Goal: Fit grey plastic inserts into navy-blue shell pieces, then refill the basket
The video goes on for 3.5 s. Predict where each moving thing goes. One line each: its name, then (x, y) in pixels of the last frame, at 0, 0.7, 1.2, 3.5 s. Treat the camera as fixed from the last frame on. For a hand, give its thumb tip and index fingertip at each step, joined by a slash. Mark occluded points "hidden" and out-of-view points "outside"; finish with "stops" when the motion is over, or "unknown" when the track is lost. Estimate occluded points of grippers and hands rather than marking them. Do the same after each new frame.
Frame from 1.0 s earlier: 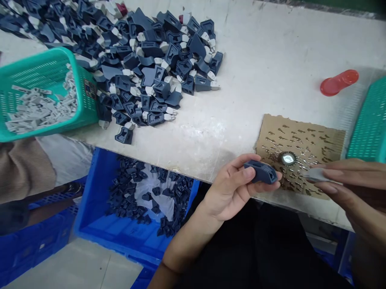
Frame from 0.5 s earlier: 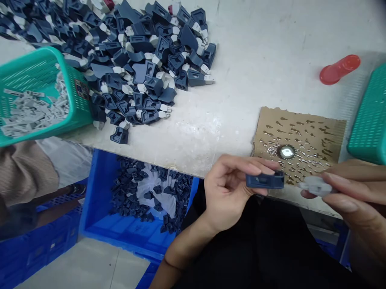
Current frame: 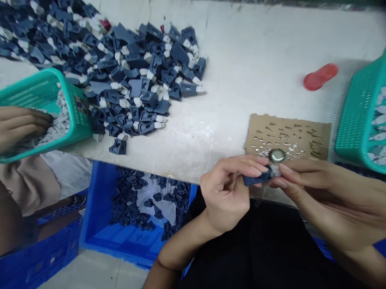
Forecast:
navy-blue shell piece: (258, 176) outside hidden hidden
grey plastic insert: (274, 170) outside hidden hidden
grey plastic insert: hidden (385, 130) outside hidden
left hand: (262, 175)/(258, 180) outside unknown
right hand: (275, 177)/(278, 176) (385, 128)/(359, 129) outside unknown

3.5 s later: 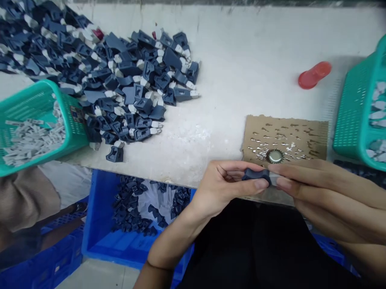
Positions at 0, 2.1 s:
navy-blue shell piece: (256, 177) outside
left hand: (273, 194)/(265, 173) (169, 217)/(165, 222)

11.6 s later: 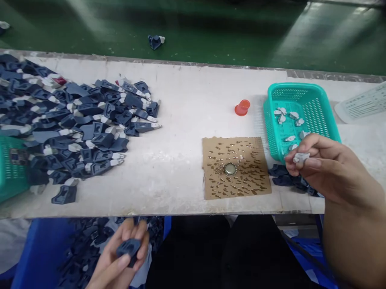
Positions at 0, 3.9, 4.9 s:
navy-blue shell piece: (128, 250) (140, 45) hidden
grey plastic insert: (301, 159) (149, 45) hidden
navy-blue shell piece: hidden (136, 247) (194, 201)
left hand: (131, 248)/(126, 242) (151, 235)/(144, 236) (199, 210)/(196, 196)
right hand: (303, 159)/(300, 156) (257, 166)/(260, 163) unknown

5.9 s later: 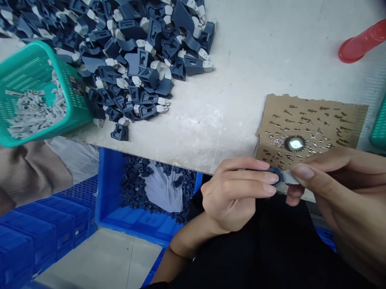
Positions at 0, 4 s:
left hand: (271, 181)/(275, 198) (268, 166)/(249, 161)

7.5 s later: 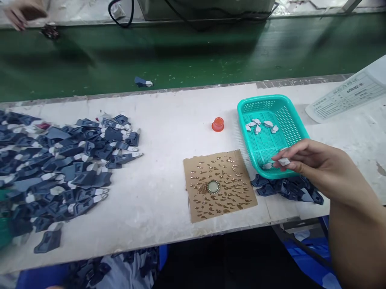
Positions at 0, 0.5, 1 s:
grey plastic insert: (283, 161) (283, 176) (239, 195)
right hand: (282, 163)/(284, 160) (277, 180)/(278, 175) (242, 195)/(242, 188)

